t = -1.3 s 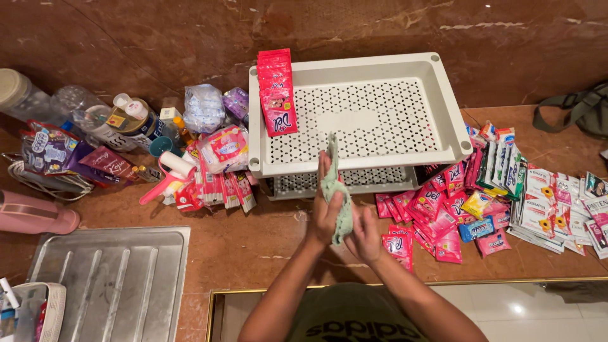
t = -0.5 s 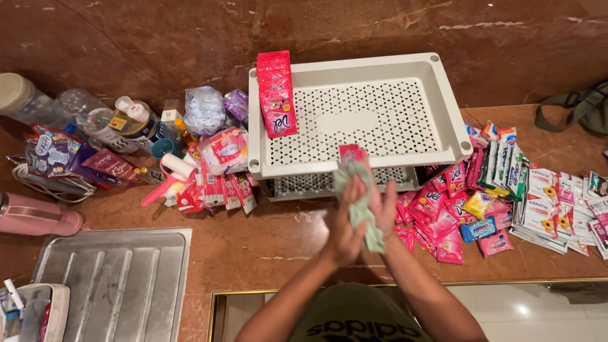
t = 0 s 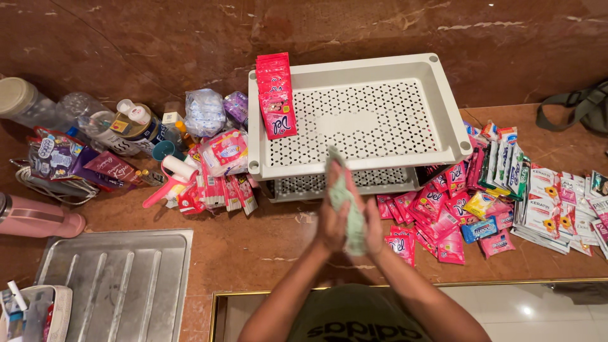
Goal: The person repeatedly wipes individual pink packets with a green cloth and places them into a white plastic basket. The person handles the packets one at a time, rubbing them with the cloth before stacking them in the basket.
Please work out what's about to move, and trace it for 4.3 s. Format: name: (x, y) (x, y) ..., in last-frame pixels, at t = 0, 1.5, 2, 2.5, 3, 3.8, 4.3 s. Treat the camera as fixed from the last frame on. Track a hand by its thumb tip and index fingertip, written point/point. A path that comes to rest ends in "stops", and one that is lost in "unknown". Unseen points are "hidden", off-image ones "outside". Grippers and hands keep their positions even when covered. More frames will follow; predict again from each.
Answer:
green cloth: (348, 207) (316, 199) (335, 201) (345, 202) (353, 202) (345, 216) (330, 216)
pink Del packet: (346, 176) (337, 189) (341, 173) (344, 166) (353, 172) (336, 177) (324, 181)
left hand: (345, 202)/(332, 166) (332, 194)/(330, 189) (346, 204)/(337, 171) (352, 207)/(344, 169) (359, 216)/(350, 175) (332, 200)/(325, 161) (311, 191)/(320, 164)
right hand: (373, 199)/(344, 175) (341, 206)/(340, 197) (355, 203)/(347, 179) (362, 198)/(351, 175) (378, 196)/(357, 170) (365, 217)/(339, 192) (343, 227)/(327, 186)

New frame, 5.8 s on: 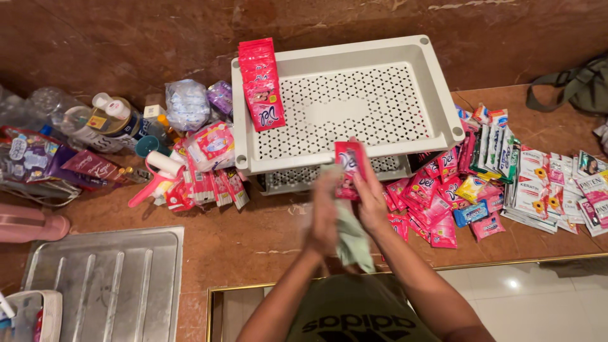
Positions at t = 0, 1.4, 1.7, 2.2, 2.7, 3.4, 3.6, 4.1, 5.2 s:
green cloth: (349, 228) (317, 210) (344, 216) (342, 215) (334, 214) (341, 201) (340, 208) (351, 206) (341, 202)
pink Del packet: (348, 169) (318, 196) (334, 161) (328, 163) (328, 169) (329, 160) (330, 177) (331, 156) (332, 160)
left hand: (326, 201)/(324, 172) (305, 180)/(296, 145) (338, 205)/(327, 163) (334, 203)/(322, 162) (328, 198)/(320, 158) (339, 201)/(329, 172) (330, 198)/(322, 167) (341, 214)/(332, 172) (332, 205)/(322, 165)
right hand: (359, 175)/(360, 147) (342, 220)/(316, 178) (361, 194)/(341, 151) (361, 194)/(334, 150) (361, 200)/(333, 154) (366, 188)/(337, 146) (361, 200)/(327, 161) (364, 188)/(336, 154) (360, 195)/(334, 155)

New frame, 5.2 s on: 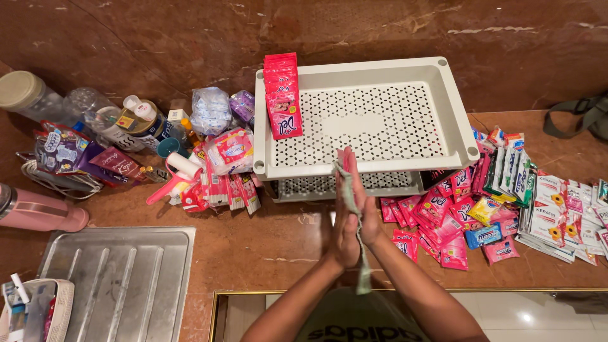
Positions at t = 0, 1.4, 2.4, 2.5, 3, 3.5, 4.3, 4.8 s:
green cloth: (353, 209) (340, 191) (352, 214) (365, 213) (355, 207) (346, 216) (333, 226) (282, 209)
pink Del packet: (347, 168) hidden (373, 169) (371, 171) (366, 176) (346, 182) (320, 186) (278, 140)
left hand: (344, 211)/(337, 172) (335, 202)/(322, 164) (348, 219)/(357, 186) (349, 231)/(356, 184) (354, 212)/(354, 182) (338, 201)/(344, 178) (316, 197)/(323, 191) (264, 197)/(273, 201)
right hand: (372, 203)/(349, 164) (347, 217)/(332, 180) (368, 204)/(366, 155) (373, 203)/(361, 159) (365, 202)/(364, 158) (359, 221)/(349, 165) (333, 193)/(343, 161) (294, 144)/(300, 145)

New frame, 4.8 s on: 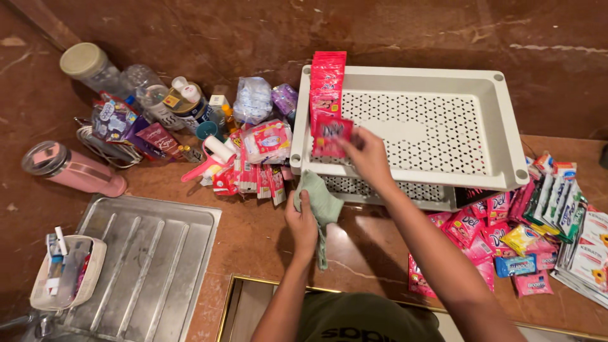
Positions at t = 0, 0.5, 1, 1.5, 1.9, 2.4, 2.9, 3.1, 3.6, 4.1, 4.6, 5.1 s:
green cloth: (320, 206) (314, 204) (319, 200) (338, 209) (355, 208) (379, 210) (368, 202) (406, 222) (387, 230) (369, 235) (397, 231) (392, 228)
pink Del packet: (333, 137) (319, 112) (317, 109) (328, 130) stops
pink Del packet: (418, 276) (418, 276) (418, 276) (418, 276) (418, 276) (430, 244) (386, 207) (386, 182) (391, 195) (372, 196) (396, 195) hidden
left hand: (305, 192)/(312, 197) (292, 191)/(304, 189) (302, 188)/(309, 183) (330, 204)/(328, 187) (346, 202)/(349, 191) (372, 204)/(376, 191) (371, 218)/(380, 196) (392, 242)/(388, 204) (387, 243)/(385, 211) (364, 250)/(370, 221) (393, 244)/(392, 210) (394, 245)/(384, 208)
right hand: (340, 143)/(346, 145) (321, 124)/(337, 88) (320, 126)/(339, 83) (336, 141)/(352, 105) (423, 225)/(427, 211) (422, 256)/(434, 238) (393, 232)/(387, 204) (417, 211)/(389, 196) (393, 219)/(391, 187) (385, 231)/(373, 199) (420, 246)/(400, 199) (427, 253)/(389, 206)

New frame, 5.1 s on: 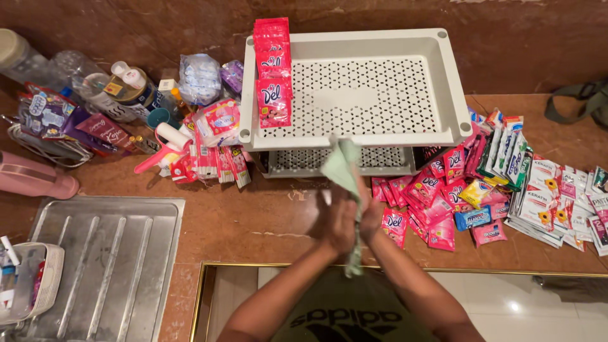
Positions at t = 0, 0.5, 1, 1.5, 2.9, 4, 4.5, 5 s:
green cloth: (345, 185) (341, 184) (339, 181) (333, 178) (362, 180) (365, 180) (346, 190) (370, 199)
pink Del packet: hidden hidden hidden hidden (409, 130) (393, 139) (385, 167) (388, 163)
left hand: (347, 200)/(337, 166) (342, 189)/(331, 149) (336, 181)/(330, 146) (331, 173)/(320, 136) (354, 193)/(348, 155) (364, 198)/(355, 161) (345, 169)/(351, 164) (364, 204)/(374, 179)
right hand: (378, 204)/(344, 166) (379, 212)/(344, 160) (380, 213)/(345, 165) (376, 213)/(341, 165) (388, 184)/(361, 138) (385, 182)/(359, 148) (363, 179)/(360, 166) (386, 171)/(389, 133)

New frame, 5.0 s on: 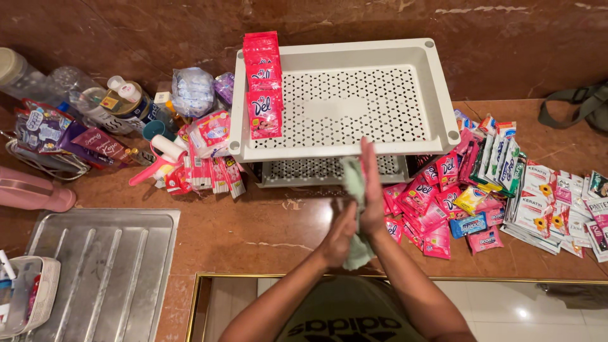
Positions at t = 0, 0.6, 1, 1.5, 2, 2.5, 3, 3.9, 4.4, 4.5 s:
green cloth: (356, 211) (341, 206) (347, 223) (341, 217) (338, 215) (344, 225) (337, 192) (344, 189) (335, 188) (347, 196)
pink Del packet: (349, 185) (346, 182) (343, 180) (342, 167) (343, 176) (344, 185) hidden hidden hidden (354, 163)
left hand: (350, 216)/(361, 191) (314, 200)/(342, 183) (315, 200)/(355, 190) (307, 195)/(351, 185) (306, 194)/(344, 179) (345, 195)/(355, 194) (335, 208)/(342, 177) (339, 225)/(350, 172) (327, 208)/(341, 167) (335, 214)/(348, 174)
right hand: (369, 184)/(372, 145) (349, 212)/(349, 152) (346, 208)/(350, 147) (341, 208)/(349, 147) (338, 208)/(345, 149) (364, 198)/(364, 146) (355, 209)/(348, 156) (383, 198)/(362, 147) (370, 205)/(356, 151) (377, 194)/(365, 141)

